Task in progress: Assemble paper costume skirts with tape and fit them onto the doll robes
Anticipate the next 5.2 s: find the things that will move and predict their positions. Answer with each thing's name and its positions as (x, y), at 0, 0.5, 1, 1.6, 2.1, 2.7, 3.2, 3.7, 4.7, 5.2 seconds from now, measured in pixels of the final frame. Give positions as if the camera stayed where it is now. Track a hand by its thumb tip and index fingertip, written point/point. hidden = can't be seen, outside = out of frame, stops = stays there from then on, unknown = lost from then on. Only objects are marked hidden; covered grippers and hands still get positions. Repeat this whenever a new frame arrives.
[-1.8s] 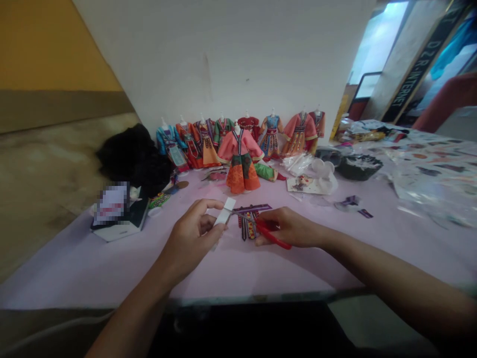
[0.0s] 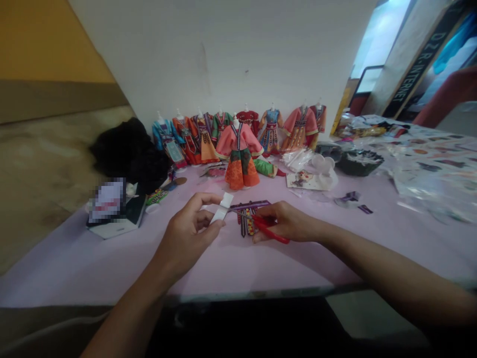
red-handled scissors: (259, 222) (259, 211) (260, 215) (258, 230) (292, 213) (314, 194) (309, 187) stops
roll of double-sided tape: (211, 220) (202, 221) (177, 226) (155, 231) stops
small white piece of tape: (227, 199) (229, 192) (231, 201) (227, 219) (227, 212) (264, 198) (267, 193) (266, 193) (269, 197) (272, 192)
left hand: (226, 221)/(221, 203) (212, 222)/(213, 201) unknown
right hand: (252, 242)/(267, 233) (258, 221)/(264, 218) (260, 220)/(270, 221) (256, 234)/(262, 226) (292, 222)/(291, 218) (320, 205)/(324, 205) (293, 192)/(292, 191) (272, 193)/(273, 194) (274, 196)/(276, 200) (276, 192)/(279, 196)

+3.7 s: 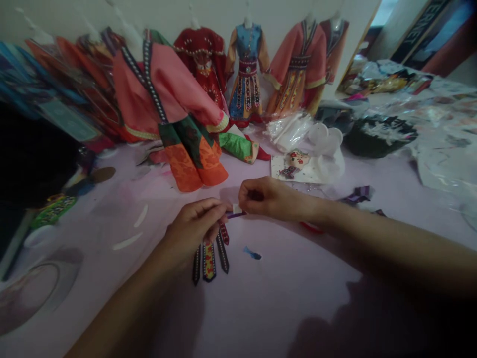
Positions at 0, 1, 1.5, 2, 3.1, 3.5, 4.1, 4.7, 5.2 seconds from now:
small white piece of tape: (235, 208) (238, 221) (242, 212) (240, 213) (242, 216) (240, 219) (250, 227) (255, 250) (254, 245)
purple belt with patterned skirt strips: (209, 253) (209, 253) (209, 253) (209, 253) (214, 258) (215, 259) (214, 264) (213, 280) (214, 276)
left hand: (230, 207)/(231, 214) (230, 213)/(226, 211) (225, 213)/(224, 218) (227, 219)/(227, 221) (237, 219)/(241, 202) (238, 220)/(241, 201) (243, 225)/(247, 207) (252, 244)/(257, 215) (250, 241)/(256, 212)
right hand: (245, 208)/(246, 209) (245, 222)/(251, 222) (249, 216)/(256, 216) (249, 216)/(254, 216) (246, 218)/(255, 218) (246, 220)/(255, 220) (258, 225)/(261, 225) (259, 248)/(263, 247) (258, 243)/(261, 242)

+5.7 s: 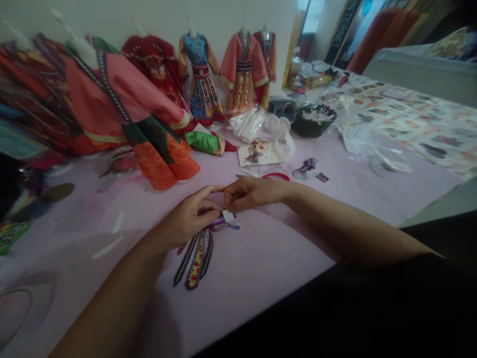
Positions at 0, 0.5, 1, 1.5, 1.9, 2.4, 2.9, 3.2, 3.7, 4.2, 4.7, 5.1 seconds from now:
small white piece of tape: (228, 217) (227, 216) (228, 216) (232, 207) (234, 211) (236, 211) (233, 215) (231, 216) stops
purple belt with patterned skirt strips: (198, 250) (198, 249) (198, 250) (207, 248) (207, 243) (208, 246) stops
left hand: (225, 212)/(226, 192) (226, 212)/(227, 192) (225, 213)/(226, 192) (229, 213)/(228, 191) (223, 209)/(225, 203) (229, 214)/(230, 205) (228, 216)/(231, 201) stops
right hand: (229, 212)/(233, 211) (231, 213)/(232, 213) (231, 212)/(233, 211) (236, 204)/(240, 204) (237, 210)/(242, 208) (238, 208)/(243, 207) (236, 212)/(239, 211) (234, 214)/(236, 213) stops

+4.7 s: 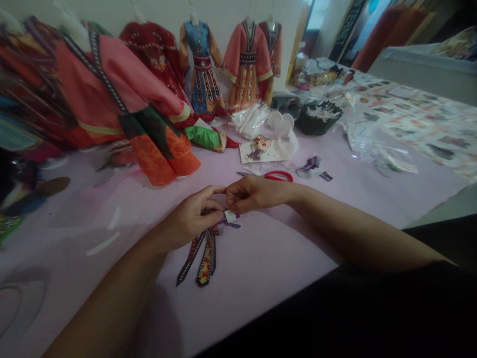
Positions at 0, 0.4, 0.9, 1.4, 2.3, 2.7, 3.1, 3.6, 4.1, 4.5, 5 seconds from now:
small white piece of tape: (230, 216) (230, 216) (229, 215) (227, 213) (227, 208) (227, 210) (227, 208) (222, 200) (225, 209) (221, 201) (217, 199)
purple belt with patterned skirt strips: (207, 248) (207, 248) (207, 247) (206, 245) (208, 244) (207, 243) (206, 242) (205, 241) stops
left hand: (228, 214)/(230, 194) (227, 215)/(230, 195) (231, 215)/(230, 195) (228, 212)/(230, 190) (230, 211)/(228, 190) (228, 208)/(227, 198) (226, 207)/(222, 211) (228, 209)/(224, 210) (224, 206)/(219, 216) (227, 207)/(221, 212) (221, 202)/(218, 207)
right hand: (234, 213)/(234, 212) (234, 213)/(234, 211) (232, 212)/(235, 211) (234, 190)/(232, 198) (227, 203)/(232, 206) (223, 208)/(233, 212) (223, 202)/(238, 208) (224, 206)/(235, 208) (222, 203)/(234, 208) (221, 197)/(232, 204) (224, 195)/(229, 193)

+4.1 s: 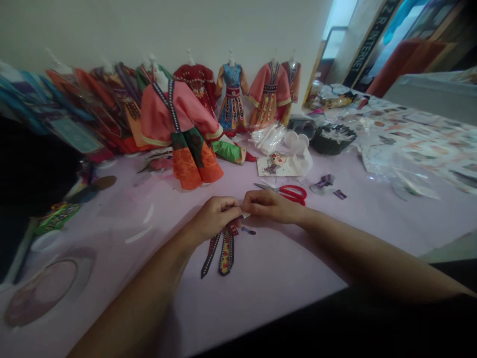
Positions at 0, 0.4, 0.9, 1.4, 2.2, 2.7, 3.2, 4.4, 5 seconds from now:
small white piece of tape: (245, 214) (242, 206) (239, 204) hidden hidden hidden hidden hidden (250, 191)
purple belt with patterned skirt strips: (227, 241) (227, 240) (226, 237) (227, 244) (226, 246) (226, 246) (226, 246) (226, 245) (228, 230)
left hand: (245, 211)/(239, 219) (248, 211)/(242, 216) (243, 207)/(239, 211) (241, 214)/(245, 217) (242, 211)/(241, 220) (242, 210)/(241, 220) (243, 210)/(242, 219) (240, 210)/(238, 220) (240, 202)/(238, 208)
right hand: (243, 208)/(253, 214) (243, 203)/(251, 210) (245, 201)/(249, 200) (247, 211)/(248, 212) (250, 211)/(249, 213) (250, 211)/(250, 214) (251, 210)/(249, 212) (250, 210)/(247, 211) (259, 193)/(260, 194)

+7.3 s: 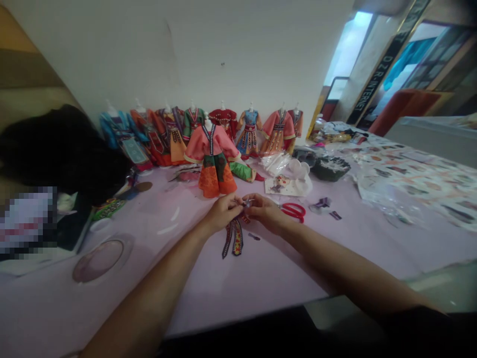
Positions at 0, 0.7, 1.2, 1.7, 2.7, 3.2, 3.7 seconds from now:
purple belt with patterned skirt strips: (235, 230) (245, 218) (242, 214) (245, 206) (214, 171) (211, 164) (210, 162)
left hand: (246, 207)/(243, 205) (240, 219)/(240, 217) (230, 205)/(229, 203) (234, 196)/(231, 195) (200, 160)/(193, 161) (197, 150)/(191, 154) (196, 149)/(191, 153)
right hand: (246, 212)/(245, 201) (257, 204)/(255, 191) (259, 204)/(255, 196) (263, 197)/(263, 197) (234, 161)/(239, 164) (228, 150)/(233, 156) (228, 149)/(232, 153)

